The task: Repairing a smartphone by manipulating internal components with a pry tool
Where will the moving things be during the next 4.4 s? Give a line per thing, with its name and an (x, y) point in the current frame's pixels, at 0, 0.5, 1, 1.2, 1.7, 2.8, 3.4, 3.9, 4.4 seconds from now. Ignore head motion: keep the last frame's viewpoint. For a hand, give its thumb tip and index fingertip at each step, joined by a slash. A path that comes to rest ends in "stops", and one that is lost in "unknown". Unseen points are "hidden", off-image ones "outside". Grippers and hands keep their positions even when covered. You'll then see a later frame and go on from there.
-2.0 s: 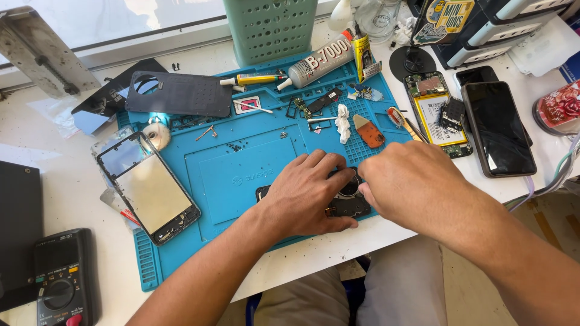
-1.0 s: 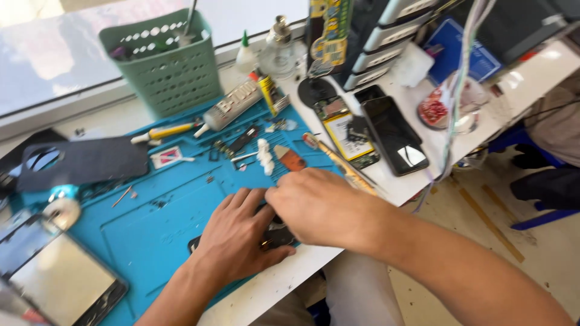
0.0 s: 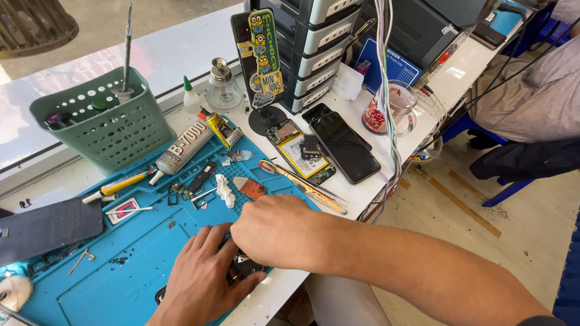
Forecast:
slim silver precision screwdriver: hidden hidden hidden hidden (267, 232) (277, 237) (289, 241) (291, 242) (282, 242)
left hand: (266, 274)/(244, 240) (265, 272)/(246, 247) (267, 276)/(245, 238) (267, 271)/(242, 248) (260, 275)/(243, 234) (256, 270)/(242, 232) (254, 266)/(242, 231) stops
right hand: (262, 238)/(257, 245) (253, 272)/(238, 244) (257, 235)/(258, 241) (264, 255)/(257, 245) (260, 236)/(263, 237) (263, 251)/(276, 241) (286, 250)/(280, 243) (292, 251)/(285, 243) (288, 246)/(280, 238)

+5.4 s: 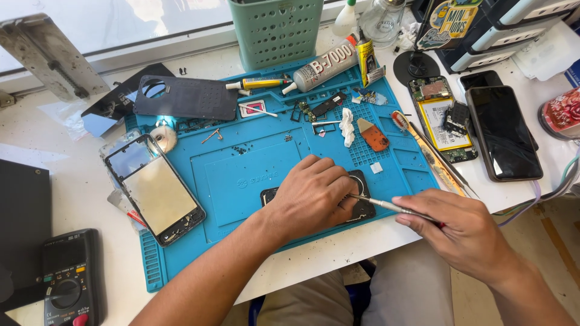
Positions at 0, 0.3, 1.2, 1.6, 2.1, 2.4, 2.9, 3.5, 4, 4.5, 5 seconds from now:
slim silver precision screwdriver: (399, 208) (425, 222) (375, 216) (374, 216) hidden hidden hidden hidden hidden (401, 203) (391, 209)
left hand: (356, 194)/(351, 192) (353, 187)/(348, 185) (300, 139)/(298, 135) (306, 152)/(304, 148) (349, 200)/(342, 170) (357, 236)/(358, 178) (361, 229)/(358, 181) (361, 226)/(355, 178) (366, 223)/(358, 186) (371, 217)/(363, 186) (360, 199)/(368, 193)
right hand: (402, 223)/(395, 201) (430, 230)/(424, 220) (385, 212)/(410, 220) (381, 213)/(407, 220) (373, 206)/(403, 208) (384, 214)/(372, 210) (387, 206)/(394, 211) (379, 216)/(385, 196) (385, 213)/(380, 199) (382, 215)/(389, 197) (383, 202)/(409, 204)

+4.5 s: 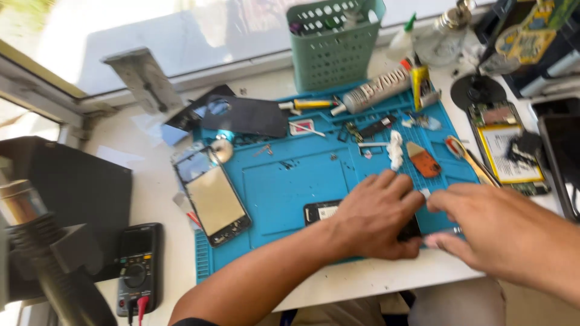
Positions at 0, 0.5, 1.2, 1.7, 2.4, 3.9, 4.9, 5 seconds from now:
slim silver precision screwdriver: (456, 230) (444, 235) (439, 238) (436, 240) (474, 247) (459, 250) hidden hidden
left hand: (420, 241)/(414, 208) (409, 221)/(419, 215) (412, 222)/(420, 216) (414, 222)/(418, 219) (422, 238)/(419, 231) (365, 146)/(362, 153) (367, 163)/(357, 161) (378, 171)/(367, 164)
right hand: (433, 240)/(442, 222) (435, 226)/(466, 232) (438, 240)/(461, 237) (447, 240)/(463, 247) (465, 252)/(460, 238) (459, 252)/(453, 252) (414, 241)/(448, 243) (414, 231)/(458, 248)

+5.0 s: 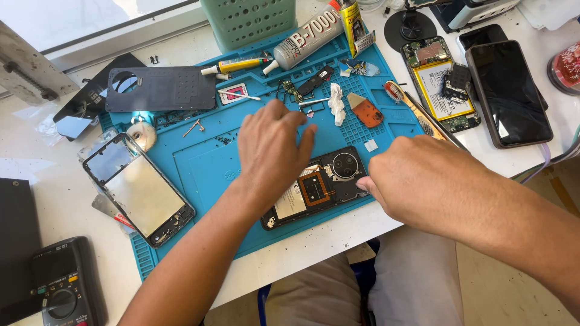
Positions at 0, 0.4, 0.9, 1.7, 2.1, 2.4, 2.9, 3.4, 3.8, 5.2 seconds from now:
slim silver precision screwdriver: hidden hidden hidden hidden hidden hidden hidden (381, 194) (404, 196) (451, 208)
left hand: (318, 128)/(307, 122) (358, 182)/(354, 166) (357, 182)/(352, 177) (352, 183)/(345, 189) (352, 185)/(352, 190) (357, 186)/(353, 187) (357, 192)/(358, 190) (356, 191)/(356, 195) (361, 191)/(349, 194) (262, 118)/(268, 102)
right hand: (361, 184)/(403, 191) (362, 197)/(388, 186) (360, 193)/(395, 189) (378, 186)/(393, 199) (374, 187)/(403, 198) (368, 196)/(405, 200) (371, 202)/(393, 201) (385, 200)/(403, 205) (396, 201)/(397, 198) (446, 214)/(443, 197)

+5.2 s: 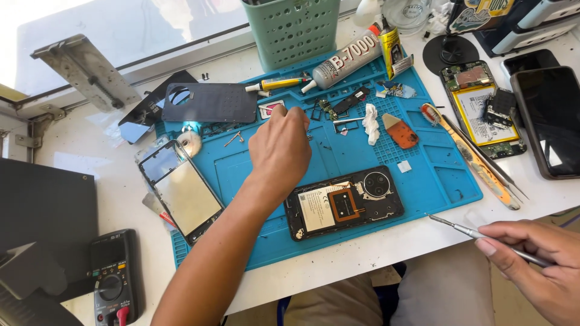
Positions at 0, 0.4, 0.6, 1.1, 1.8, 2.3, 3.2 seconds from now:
slim silver precision screwdriver: (489, 240) (481, 238) (481, 234) (480, 233) (471, 232) (440, 227) (415, 226)
left hand: (298, 135)/(305, 120) (301, 142)/(309, 125) (300, 145)/(307, 124) (304, 139)/(308, 124) (305, 135)/(309, 123) (314, 146)/(327, 133) (341, 147)/(345, 143)
right hand: (483, 246)/(481, 228) (476, 242)/(473, 227) (479, 240)/(475, 225) (479, 240)/(474, 226) (468, 241)/(468, 230) (436, 231)/(439, 230) (413, 230)/(415, 231)

